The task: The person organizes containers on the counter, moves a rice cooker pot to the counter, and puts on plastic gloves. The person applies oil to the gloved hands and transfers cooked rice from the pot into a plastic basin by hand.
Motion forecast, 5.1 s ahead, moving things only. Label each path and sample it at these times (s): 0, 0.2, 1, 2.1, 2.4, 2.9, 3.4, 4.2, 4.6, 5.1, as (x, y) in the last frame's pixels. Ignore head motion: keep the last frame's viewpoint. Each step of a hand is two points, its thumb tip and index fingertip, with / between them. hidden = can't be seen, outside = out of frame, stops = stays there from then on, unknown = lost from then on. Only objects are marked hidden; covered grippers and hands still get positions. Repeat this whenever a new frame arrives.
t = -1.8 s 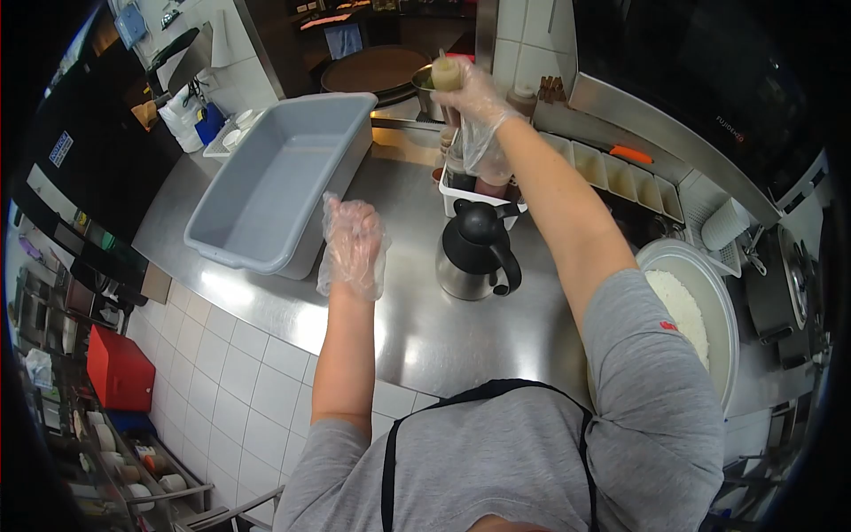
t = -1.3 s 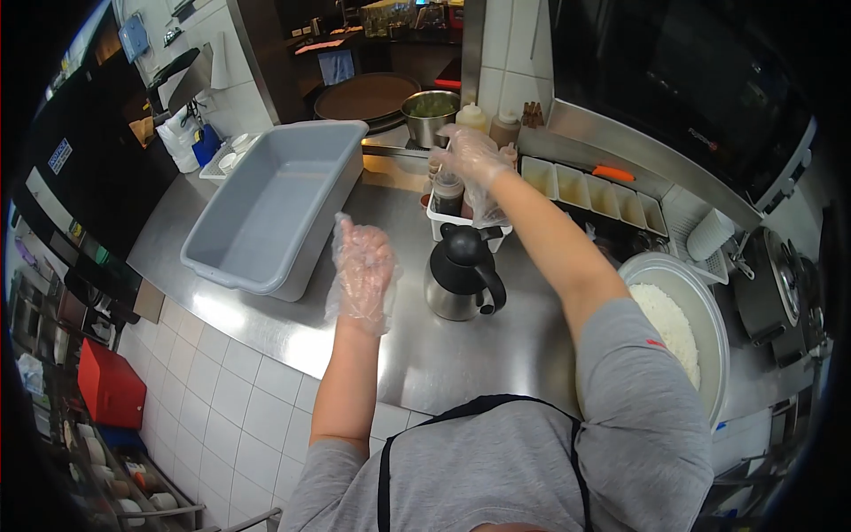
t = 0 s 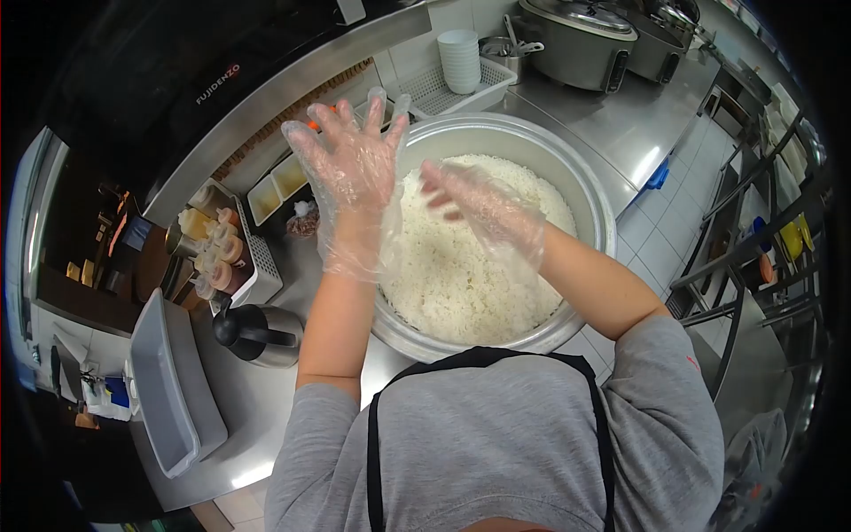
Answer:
left hand: (291, 136)/(325, 105) (326, 101)/(333, 97) (459, 154)/(441, 158) (472, 160)/(466, 164) (493, 250)/(481, 214) (397, 223)/(390, 227) (437, 211)/(395, 191) (481, 195)/(481, 156) (507, 266)/(502, 251) (562, 224)/(557, 203)
right hand: (424, 167)/(418, 185) (403, 253)/(411, 258) (469, 149)/(490, 163) (480, 172)/(482, 176) (496, 212)/(498, 212) (497, 255)/(490, 223) (506, 258)/(485, 233) (527, 243)/(504, 191) (502, 182)/(487, 148) (523, 131)/(524, 124)

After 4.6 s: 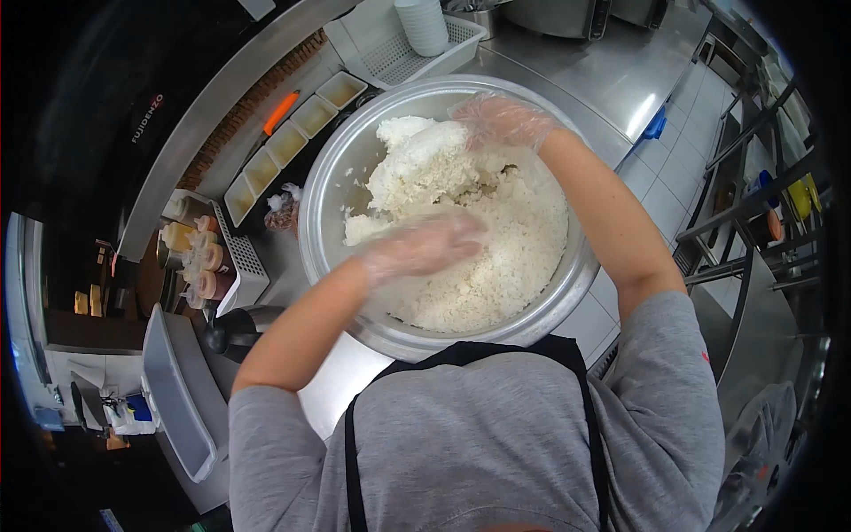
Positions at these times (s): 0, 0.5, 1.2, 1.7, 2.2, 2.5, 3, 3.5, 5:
large metal rice cooker pot: (449, 218) (457, 210) (468, 213) (467, 220) (453, 217) (450, 220) (458, 213) stops
large oval chunk of cooked rice: hidden hidden hidden hidden hidden (467, 285) (467, 285) (467, 285) (468, 236)
thick chunk of cooked rice: hidden hidden hidden (531, 218) (497, 249) (495, 201) (468, 154) (456, 154) (452, 132)
browned slab of cooked rice: hidden hidden hidden hidden (497, 196) (497, 196) (497, 196) (497, 196) (499, 159)
left hand: (482, 250)/(477, 229) (549, 189)/(543, 165) (530, 139)/(519, 139) (502, 248)/(510, 180) (459, 293)/(483, 226) (476, 247)/(462, 168) (452, 133)/(430, 70) (408, 124)/(402, 124) (399, 229)/(409, 226)
right hand: (473, 151)/(453, 114) (487, 92)/(491, 83) (490, 89)/(491, 77) (495, 97)/(489, 82) (466, 115)/(467, 95) (474, 111)/(475, 99) (511, 84)/(481, 79) (493, 147)/(488, 126) (457, 218)/(415, 152)

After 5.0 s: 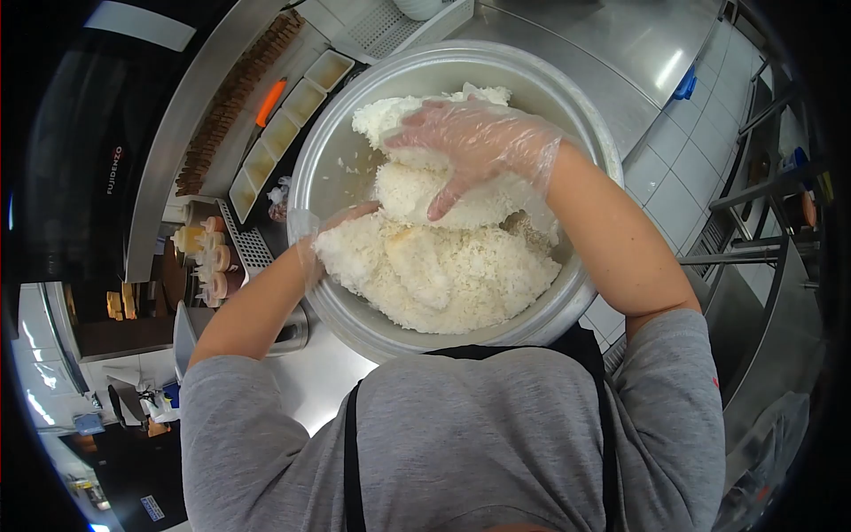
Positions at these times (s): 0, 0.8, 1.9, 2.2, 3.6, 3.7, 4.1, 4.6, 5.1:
large metal rice cooker pot: (453, 202) (453, 202) (497, 137) (495, 144) (490, 181) (490, 182) (479, 182) stops
large oval chunk of cooked rice: (432, 273) (420, 255) (461, 190) (447, 204) (545, 282) (557, 273) (529, 216) (533, 207) (546, 221)
left hand: (391, 226)/(405, 218) (368, 180)/(406, 187) (411, 129)/(414, 130) (430, 141)/(416, 140) (398, 228)/(401, 235) (397, 228)/(402, 237) (390, 240)/(385, 238) (390, 246)/(373, 241) (383, 220)/(387, 226)
right hand: (445, 220)/(394, 145) (457, 250)/(367, 171) (474, 118)/(476, 100) (474, 131)/(484, 121) (467, 189)/(475, 176) (465, 189)/(472, 178) (455, 201)/(463, 196) (462, 203)/(467, 197) (448, 185)/(447, 181)

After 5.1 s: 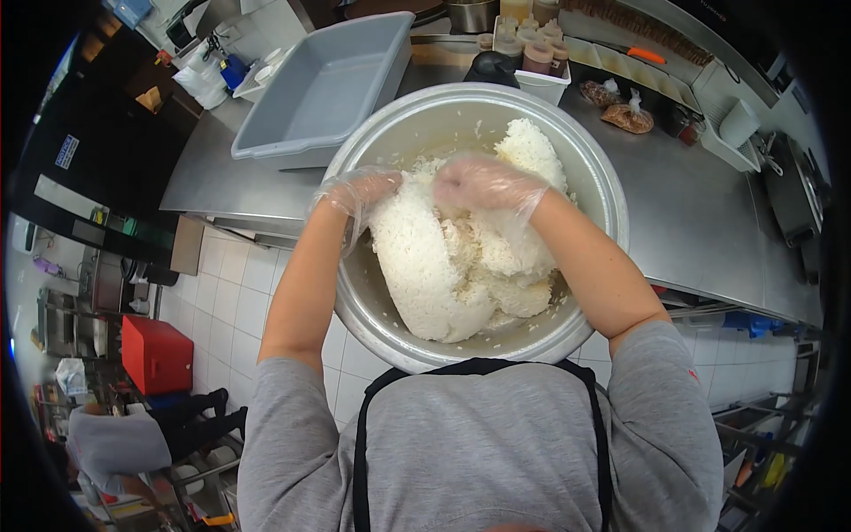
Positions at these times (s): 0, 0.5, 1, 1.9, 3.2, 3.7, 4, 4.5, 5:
large metal rice cooker pot: (475, 229) (476, 228) (471, 231) (463, 229) (468, 224) (492, 214) (504, 213) stops
steel thermos jug with black top: (492, 70) (492, 70) (492, 70) (566, 94) (690, 188) stops
large oval chunk of cooked rice: (419, 259) (420, 259) (416, 259) (403, 262) (413, 253) (426, 244) (431, 231) (417, 203) (419, 189)
left hand: (399, 180)/(400, 186) (398, 183)/(402, 179) (386, 185)/(391, 183) (389, 192)/(388, 187) (415, 177)/(419, 172) (441, 155)/(432, 148) (443, 159)/(434, 153) (435, 117)/(467, 150) (415, 110)/(463, 138)
right hand: (438, 201)/(447, 201) (438, 192)/(432, 168) (437, 190)/(435, 179) (513, 71)/(519, 79) (521, 78)/(514, 83) (487, 156)/(499, 150) (465, 203)/(493, 172) (434, 202)/(469, 204) (416, 169)/(432, 178)

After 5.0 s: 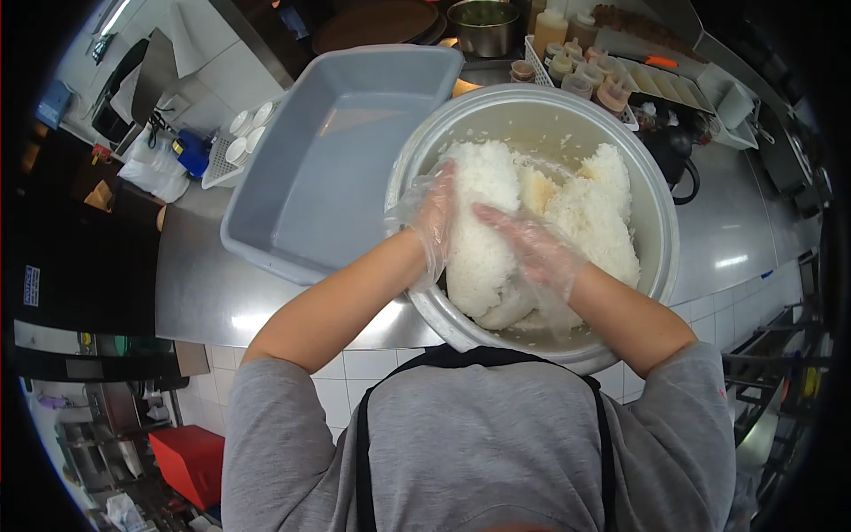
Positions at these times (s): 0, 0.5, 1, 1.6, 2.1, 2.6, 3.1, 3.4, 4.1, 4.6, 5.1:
large oval chunk of cooked rice: (481, 229) (557, 182) (404, 106) (337, 159) (334, 198) (333, 178) stops
thick chunk of cooked rice: (589, 233) (589, 233) (589, 233) (589, 233) (589, 233) (589, 233) (577, 250) (562, 250) (559, 209) (512, 162) (373, 77)
left hand: (451, 158)/(493, 173) (481, 131)/(495, 106) (316, 120)/(336, 128) (313, 150)/(319, 154) (305, 167)/(290, 154) (494, 226)/(493, 175) (536, 214)/(516, 175) (504, 270)/(507, 202) (509, 241)/(502, 211) (476, 278)/(489, 232) (495, 253)/(493, 216)
right hand: (476, 213)/(474, 216) (620, 181)/(575, 160) (468, 74)/(427, 76) (338, 141)/(345, 139) (301, 175)/(316, 179) (608, 235)/(617, 243) (598, 207)/(590, 221) (575, 232)/(571, 228) (601, 204)/(585, 199) (560, 132)/(528, 128) (355, 63)/(387, 35)

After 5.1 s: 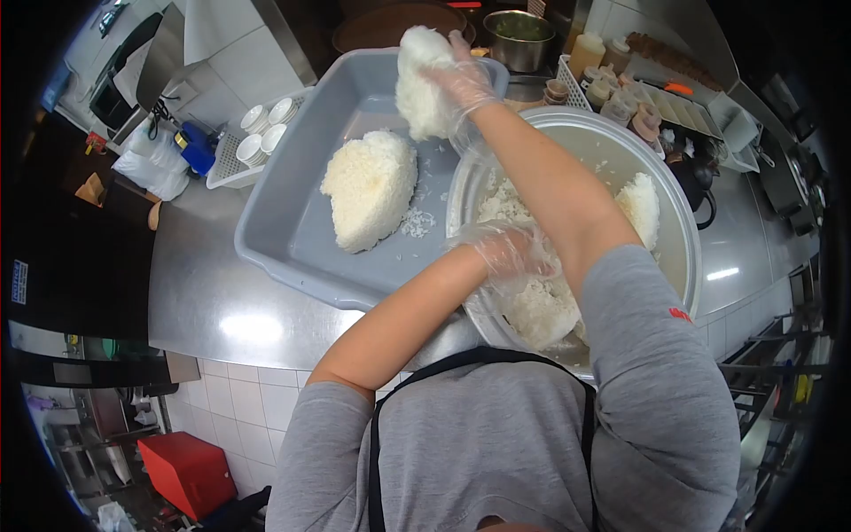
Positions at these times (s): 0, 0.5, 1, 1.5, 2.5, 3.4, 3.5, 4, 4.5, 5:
thick chunk of cooked rice: (425, 82) (423, 145) (426, 130) stops
wedge-shaped chunk of cooked rice: (638, 209) (638, 209) (634, 219) (616, 191) (617, 125) (422, 222) stops
browned slab of cooked rice: (548, 273) (548, 273) (548, 273) (548, 273) (548, 273) (548, 273) (548, 273) (548, 273) (589, 267) (589, 265)
left hand: (547, 278)/(539, 239) (547, 270)/(534, 230) (546, 273)/(530, 240) (540, 275)/(527, 243) (538, 271)/(523, 242) (534, 273)/(518, 244) (534, 273)/(519, 240) (505, 189)/(496, 139) unknown
right hand: (419, 65)/(449, 40) (401, 145)/(382, 112) (650, 239)/(663, 235) (611, 228)/(641, 200) (634, 116)/(621, 106) (461, 163)/(434, 117) (533, 150)/(525, 106) (624, 232)/(628, 223) (604, 210)/(586, 221) (610, 240)/(604, 217)

